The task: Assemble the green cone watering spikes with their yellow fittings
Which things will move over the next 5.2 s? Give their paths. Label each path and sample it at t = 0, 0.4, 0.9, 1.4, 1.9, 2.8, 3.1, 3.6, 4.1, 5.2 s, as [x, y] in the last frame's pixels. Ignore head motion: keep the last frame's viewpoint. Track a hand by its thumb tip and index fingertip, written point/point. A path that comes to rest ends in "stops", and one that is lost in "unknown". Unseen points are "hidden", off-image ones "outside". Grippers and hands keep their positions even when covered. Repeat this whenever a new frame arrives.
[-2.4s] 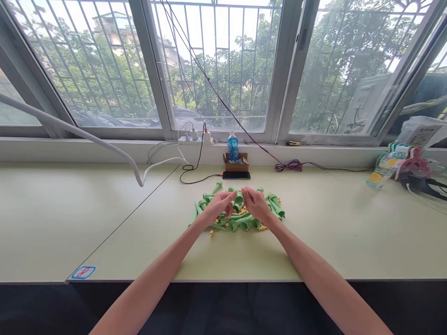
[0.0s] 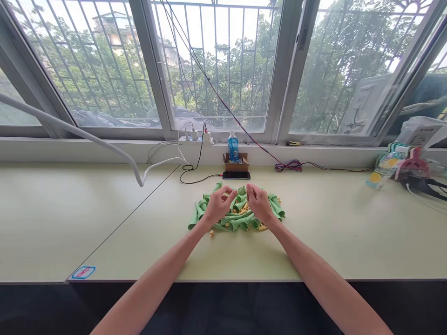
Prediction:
green cone watering spike: [242, 192] [240, 196] [240, 199] [242, 202] [242, 200] [242, 191] [244, 188] [237, 193] [240, 195] [239, 190]
left hand: [239, 192]/[236, 197] [238, 191]/[240, 211] [240, 194]/[236, 211] [242, 195]/[236, 207] [243, 200]/[238, 205] [243, 198]/[241, 197] [236, 188]/[236, 207] [233, 187]/[243, 207] [236, 190]/[245, 206] [245, 201]/[243, 203]

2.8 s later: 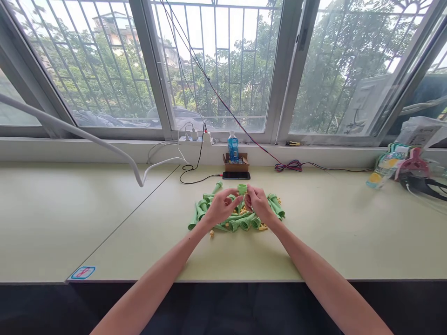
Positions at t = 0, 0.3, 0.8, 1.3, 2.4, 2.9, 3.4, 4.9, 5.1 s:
green cone watering spike: [242, 191] [244, 188] [238, 193] [240, 195] [239, 190] [241, 193] [243, 190] [243, 202] [242, 198]
left hand: [243, 198]/[241, 197] [236, 189]/[237, 207] [233, 187]/[243, 207] [236, 190]/[245, 206] [245, 201]/[243, 203] [244, 204]/[244, 201] [238, 191]/[238, 204] [245, 200]/[237, 205] [244, 201]/[238, 204]

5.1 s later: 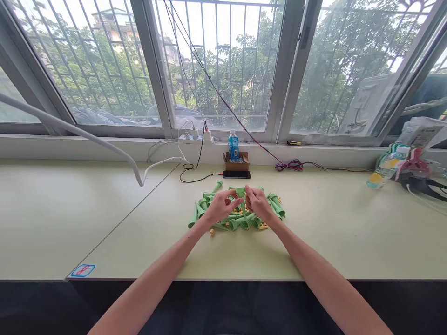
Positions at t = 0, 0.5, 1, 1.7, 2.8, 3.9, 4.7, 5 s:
green cone watering spike: [242, 197] [242, 194] [243, 195] [241, 194] [239, 188] [245, 190] [243, 200] [243, 202]
left hand: [244, 200]/[238, 203] [243, 200]/[244, 196] [242, 201]/[246, 191] [241, 199]/[243, 191] [245, 199]/[239, 205] [239, 191]/[237, 195] [242, 195]/[237, 206] [244, 198]/[237, 204]

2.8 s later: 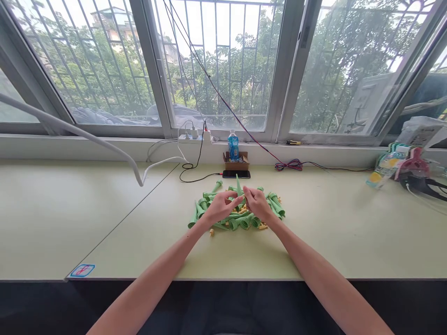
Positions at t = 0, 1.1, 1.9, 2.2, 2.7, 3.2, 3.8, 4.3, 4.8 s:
green cone watering spike: [239, 188] [245, 189] [242, 199] [243, 201] [241, 194] [242, 193] [243, 190] [240, 196] [240, 191]
left hand: [245, 199]/[239, 204] [239, 191]/[237, 195] [242, 195]/[237, 206] [244, 197]/[236, 204] [243, 199]/[239, 200] [242, 199]/[244, 193] [242, 196]/[241, 190] [239, 189]/[241, 207] [244, 200]/[242, 205]

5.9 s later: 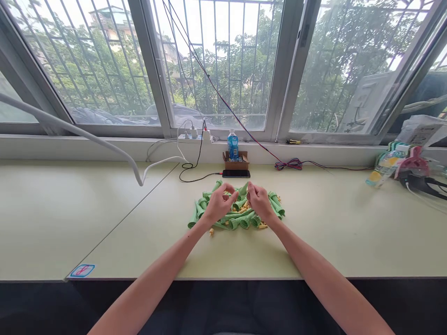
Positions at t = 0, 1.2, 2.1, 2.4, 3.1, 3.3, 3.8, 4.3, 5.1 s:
left hand: [240, 193]/[237, 194] [243, 199]/[238, 202] [241, 197]/[243, 192] [243, 198]/[244, 192] [236, 186]/[240, 203] [238, 188]/[240, 202] [242, 196]/[240, 200] [244, 200]/[242, 192] [238, 187]/[238, 212]

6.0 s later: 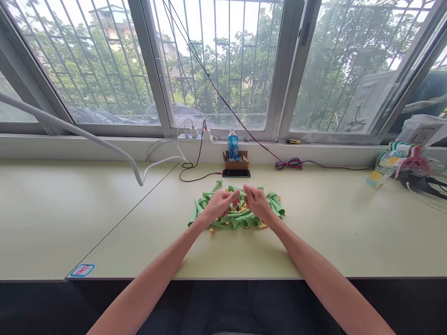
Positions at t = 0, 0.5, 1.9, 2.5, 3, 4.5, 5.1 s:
green cone watering spike: [242, 198] [244, 200] [244, 189] [240, 197] [239, 188] [243, 197] [243, 197]
left hand: [241, 191]/[239, 207] [244, 197]/[238, 199] [242, 194]/[240, 188] [239, 191]/[238, 205] [245, 200]/[241, 200] [243, 193]/[240, 206] [246, 198]/[239, 199]

